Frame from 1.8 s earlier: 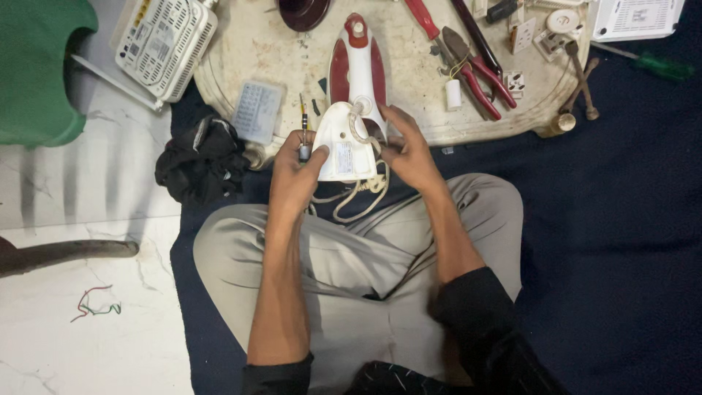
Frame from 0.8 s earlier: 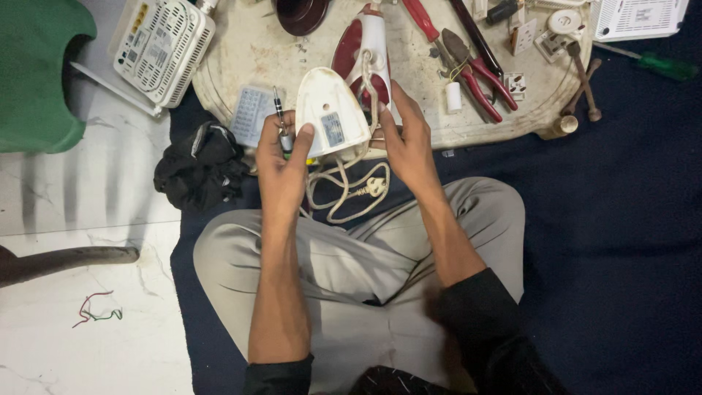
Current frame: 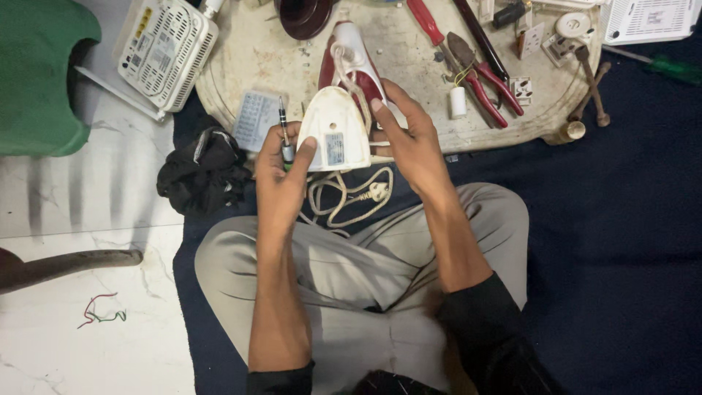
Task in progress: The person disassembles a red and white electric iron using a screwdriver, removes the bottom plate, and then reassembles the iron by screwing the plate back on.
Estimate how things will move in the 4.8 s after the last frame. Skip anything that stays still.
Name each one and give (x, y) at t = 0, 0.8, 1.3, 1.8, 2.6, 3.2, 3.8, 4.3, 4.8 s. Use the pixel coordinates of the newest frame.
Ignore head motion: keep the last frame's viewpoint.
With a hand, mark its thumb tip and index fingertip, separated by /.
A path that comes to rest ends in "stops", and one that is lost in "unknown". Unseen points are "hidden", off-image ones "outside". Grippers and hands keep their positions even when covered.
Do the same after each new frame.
white iron cover plate with label: (333, 132) (328, 136) (331, 129) (336, 123) (350, 125) (364, 135) (365, 133) (363, 131) (370, 124)
small green-handled precision screwdriver: (287, 145) (285, 150) (283, 141) (290, 145) (296, 145) (305, 158) (309, 158) (312, 156) (343, 151)
left hand: (311, 142)/(309, 135) (303, 143)/(301, 138) (305, 140)/(304, 134) (313, 136)/(307, 133) (328, 134)/(314, 116) (336, 136)/(325, 116) (336, 134)/(325, 125) (336, 132)/(325, 119) (381, 161)/(342, 101)
right hand: (376, 104)/(372, 83) (355, 108)/(352, 80) (373, 89)/(366, 70) (374, 107)/(369, 98) (384, 104)/(378, 96) (393, 112)/(381, 97) (410, 98)/(387, 75) (371, 139)/(392, 68) (385, 126)/(405, 68)

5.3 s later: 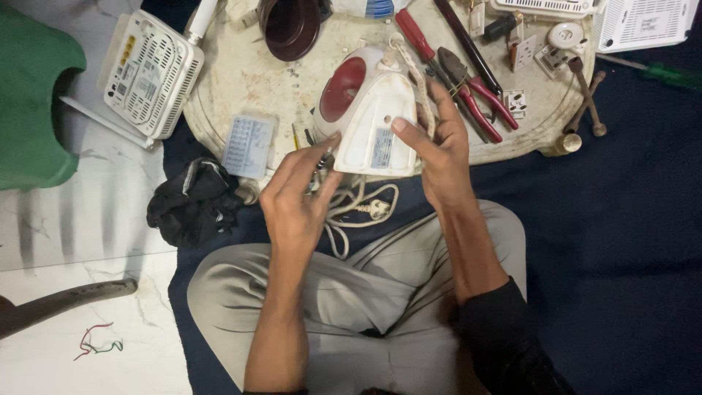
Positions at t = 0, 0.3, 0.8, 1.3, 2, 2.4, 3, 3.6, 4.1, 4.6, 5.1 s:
red and white electric iron: (356, 97) (358, 91) (356, 85) (357, 87) (363, 91) (367, 86) (372, 90) (380, 89) (383, 89) (391, 91) (408, 95)
white iron cover plate with label: (382, 127) (378, 117) (370, 100) (366, 101) (372, 99) (375, 92) (384, 93) (393, 93) (395, 90) (405, 82) (441, 77)
small green-handled precision screwdriver: (322, 170) (325, 170) (334, 156) (319, 136) (308, 114) (285, 124) (278, 118) (277, 116) (266, 115) (279, 135) (282, 139)
left hand: (341, 173)/(329, 138) (338, 167)/(336, 133) (331, 151)/(324, 114) (335, 135)/(312, 112) (332, 123)/(317, 95) (338, 132)/(322, 94) (333, 123)/(321, 98) (341, 123)/(329, 96) (337, 119)/(331, 99) (302, 135)/(302, 133) (286, 153)/(278, 147)
right hand: (395, 123)/(414, 70) (391, 115)/(424, 65) (383, 140)/(395, 78) (372, 144)/(404, 68) (357, 149)/(384, 84) (363, 145)/(390, 77) (366, 144)/(398, 77) (368, 140)/(409, 82) (367, 136)/(409, 81) (374, 124)/(423, 71) (404, 110)/(459, 71)

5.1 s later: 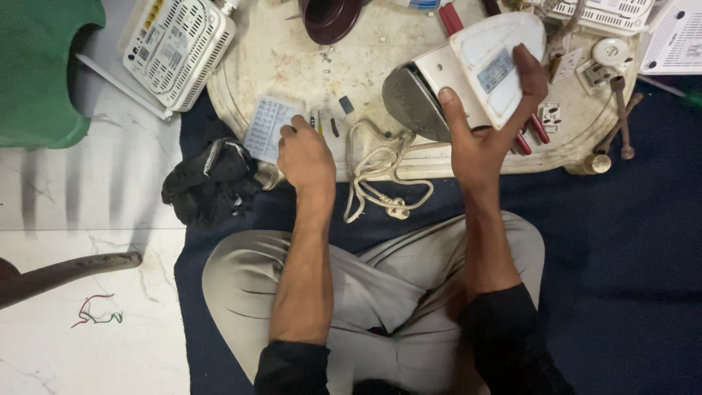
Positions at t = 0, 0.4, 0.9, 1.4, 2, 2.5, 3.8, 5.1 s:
red and white electric iron: (455, 81) (454, 81) (465, 79) (466, 82) (457, 82) (454, 81) (424, 85) (404, 97)
white iron cover plate with label: (497, 66) (497, 65) (489, 69) (496, 72) (492, 70) (472, 75) (429, 81) (406, 132)
small metal screw: hidden hidden hidden hidden (422, 128) (441, 121) hidden (419, 108)
left hand: (308, 128)/(299, 120) (338, 110)/(335, 100) (375, 96)/(375, 89) (371, 88)/(368, 86) (417, 133)/(421, 111) (434, 130)/(431, 110) (413, 129)/(405, 107) (412, 126)/(409, 106)
right hand: (448, 97)/(519, 62) (447, 97)/(520, 62) (432, 103)/(510, 60) (433, 105)/(517, 64) (437, 113)/(519, 65) (412, 121)/(499, 66) (409, 134)/(477, 73) (374, 169)/(425, 145)

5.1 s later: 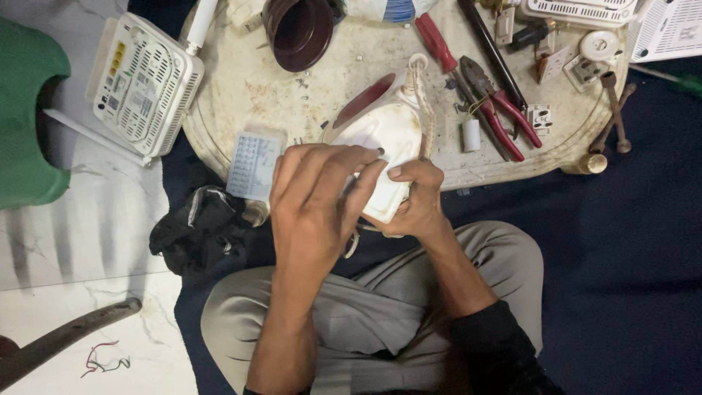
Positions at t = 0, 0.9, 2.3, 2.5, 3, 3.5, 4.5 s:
small metal screw: (381, 151) hidden (391, 137) (392, 135) (391, 135) (388, 135) (381, 134)
left hand: (376, 170)/(368, 154) (387, 182)/(384, 151) (392, 160)/(357, 112) (391, 161)/(379, 131) (383, 150)/(376, 130) (372, 149)/(376, 121) (382, 162)/(378, 137)
right hand: (350, 198)/(399, 173) (359, 199)/(414, 168) (360, 208)/(415, 115) (366, 208)/(413, 109) (366, 206)/(403, 104) (362, 204)/(410, 99) (353, 204)/(397, 110)

